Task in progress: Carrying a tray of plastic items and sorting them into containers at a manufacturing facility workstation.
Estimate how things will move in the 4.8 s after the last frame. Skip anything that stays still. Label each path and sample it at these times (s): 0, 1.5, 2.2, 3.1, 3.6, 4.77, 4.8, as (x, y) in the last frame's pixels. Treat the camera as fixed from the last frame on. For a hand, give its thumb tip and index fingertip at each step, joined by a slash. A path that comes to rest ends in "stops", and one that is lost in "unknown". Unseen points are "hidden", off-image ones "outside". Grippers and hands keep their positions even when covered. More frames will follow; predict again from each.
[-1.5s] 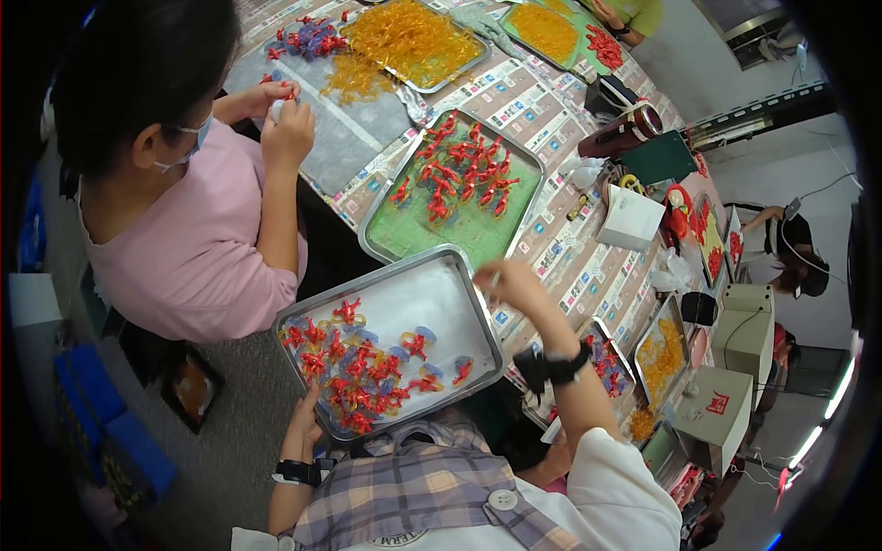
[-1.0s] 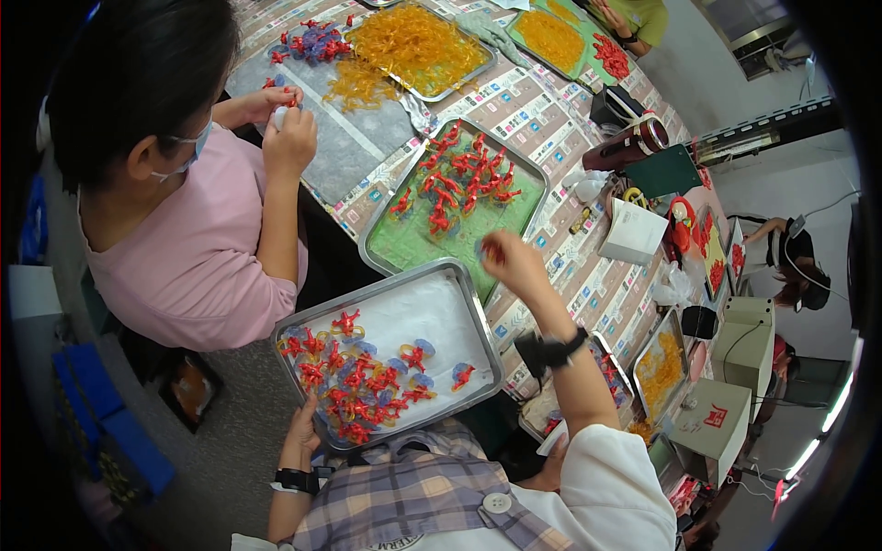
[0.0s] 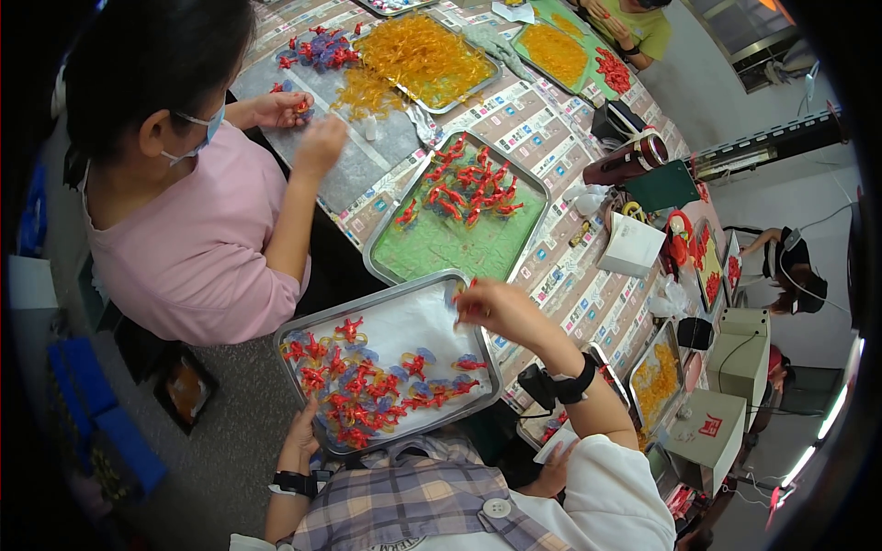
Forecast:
red and blue plastic toy: (507, 209) (516, 192) (491, 241) hidden hidden hidden hidden
red and blue plastic toy: hidden hidden (509, 195) (500, 195) (430, 317) hidden hidden
right hand: (464, 318)/(465, 309) (505, 212)/(504, 200) (503, 249)/(498, 238) (494, 208)/(504, 190) (447, 341)/(440, 330) (468, 251)/(461, 234) (475, 225)/(469, 209)

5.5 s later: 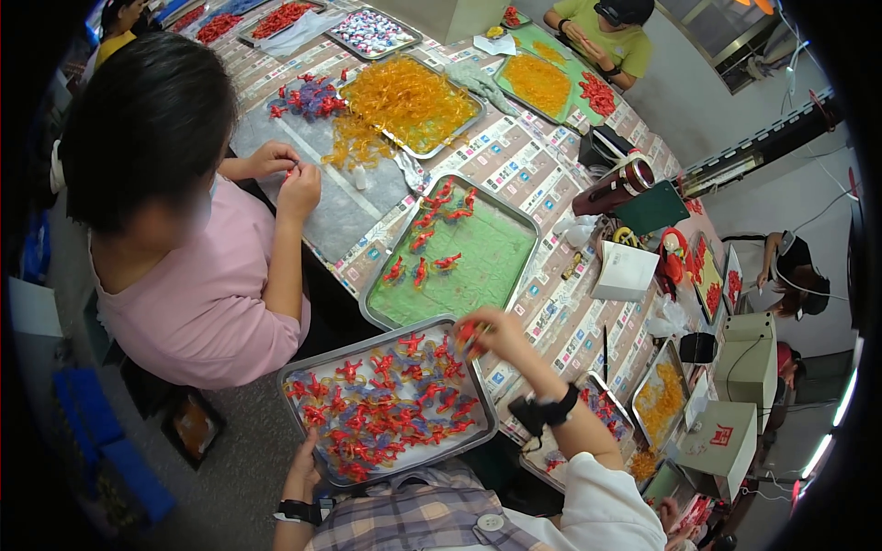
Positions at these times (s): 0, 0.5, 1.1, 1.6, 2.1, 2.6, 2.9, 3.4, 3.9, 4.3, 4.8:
metal tray with white liner: (387, 401) (390, 402) (390, 401) (389, 403) (391, 401) (392, 402) (391, 402) (389, 401) (393, 401) (394, 401) (377, 427)
red and blue plastic toy: (467, 201) (462, 196) (428, 368) hidden hidden hidden hidden hidden hidden hidden hidden
pair of red and blue plastic toys: (433, 267) (433, 267) (433, 267) (430, 274) (420, 377) hidden hidden hidden hidden hidden hidden
red and blue plastic toy: (420, 241) (420, 241) (420, 241) (420, 241) (420, 241) (424, 239) (462, 330) hidden hidden hidden hidden
red and blue plastic toy: (444, 191) (444, 191) (444, 191) (444, 191) (444, 191) (444, 191) (444, 191) (444, 191) (470, 220) (430, 390) hidden
right hand: (473, 334)/(461, 322) (457, 221)/(460, 206) (438, 404)/(432, 387) (439, 280)/(427, 273) (435, 392)/(422, 375) (427, 248)/(424, 236) (468, 340)/(462, 326) (453, 264)/(453, 246) (463, 230)/(469, 225) (438, 420)/(438, 407) (416, 275)/(411, 265)

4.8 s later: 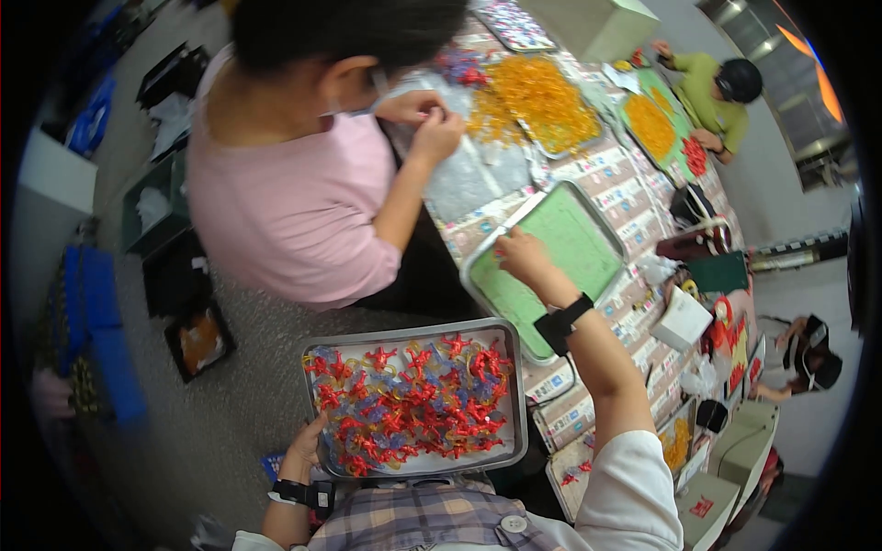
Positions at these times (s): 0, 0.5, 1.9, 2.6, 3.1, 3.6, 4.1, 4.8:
metal tray with white liner: (413, 399) (375, 373) (196, 71) (215, 7) outside outside outside outside
red and blue plastic toy: (502, 248) (523, 366) hidden hidden hidden hidden hidden hidden
left hand: (321, 412)/(340, 405) (313, 405)/(331, 403) (175, 102)/(184, 107) (198, 25)/(202, 31) (201, 5)/(204, 9) (189, 1)/(191, 5) outside outside
right hand: (505, 259)/(503, 248) (536, 364)/(540, 357) (213, 41)/(223, 35) outside outside outside outside outside

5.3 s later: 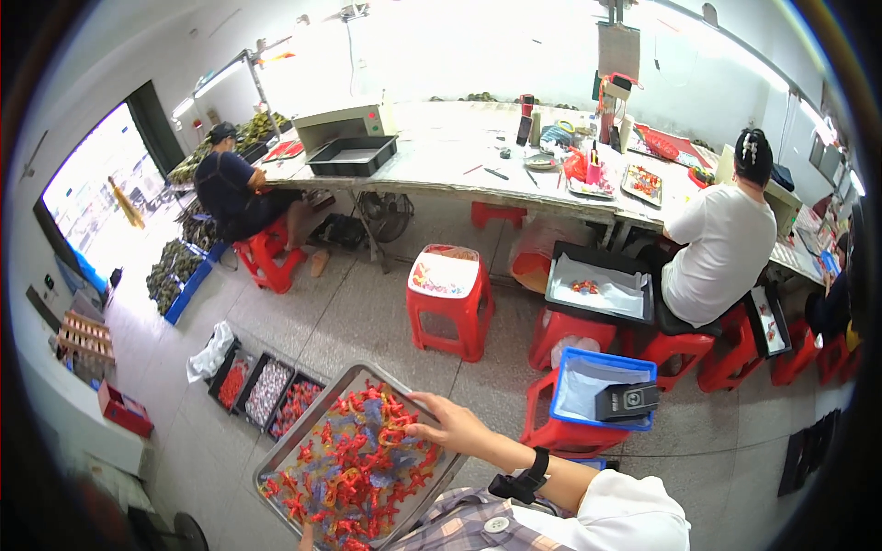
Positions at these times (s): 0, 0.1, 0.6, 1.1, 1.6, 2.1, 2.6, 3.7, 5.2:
metal tray with white liner: (358, 463) (347, 410) (375, 244) (402, 196) (422, 181) (411, 186) (412, 187) hidden hidden
thin black pen: (531, 175) (531, 175) (531, 175) (531, 175) (531, 175) (531, 175) (533, 177) (567, 179) (572, 188)
left hand: (305, 486)/(320, 474) (281, 442)/(298, 433) (320, 257)/(334, 262) (361, 199)/(367, 206) (382, 179)/(386, 188) stops
right hand: (409, 431)/(413, 395) (399, 376)/(411, 347) (463, 229)/(474, 229) (456, 183)/(464, 185) (504, 175)/(509, 180) (564, 194)/(569, 192) (543, 198)/(544, 193) (558, 183)/(558, 190) (560, 189)/(562, 195)

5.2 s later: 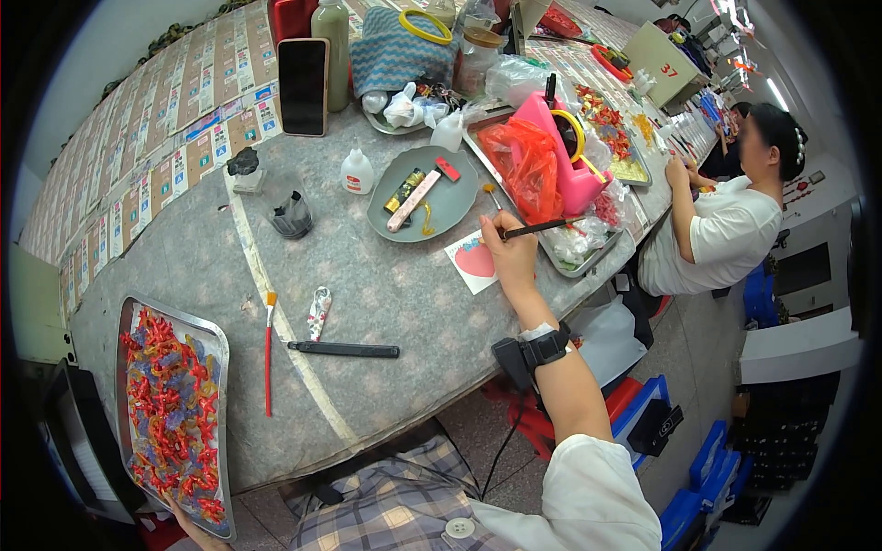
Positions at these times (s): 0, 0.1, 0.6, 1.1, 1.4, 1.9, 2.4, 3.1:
metal tray with white liner: hidden hidden hidden (180, 408) (187, 408) (183, 413) (183, 428) (184, 400)
thin black pen: (533, 229) (531, 229) (532, 229) (554, 227) (498, 266) (471, 285) stops
right hand: (483, 220)/(492, 237) (483, 220)/(492, 237) (485, 219)/(493, 235) (513, 212)/(516, 236) (501, 288)/(515, 289) (387, 355)/(390, 340) (259, 413)/(261, 408) (306, 365)/(298, 344)

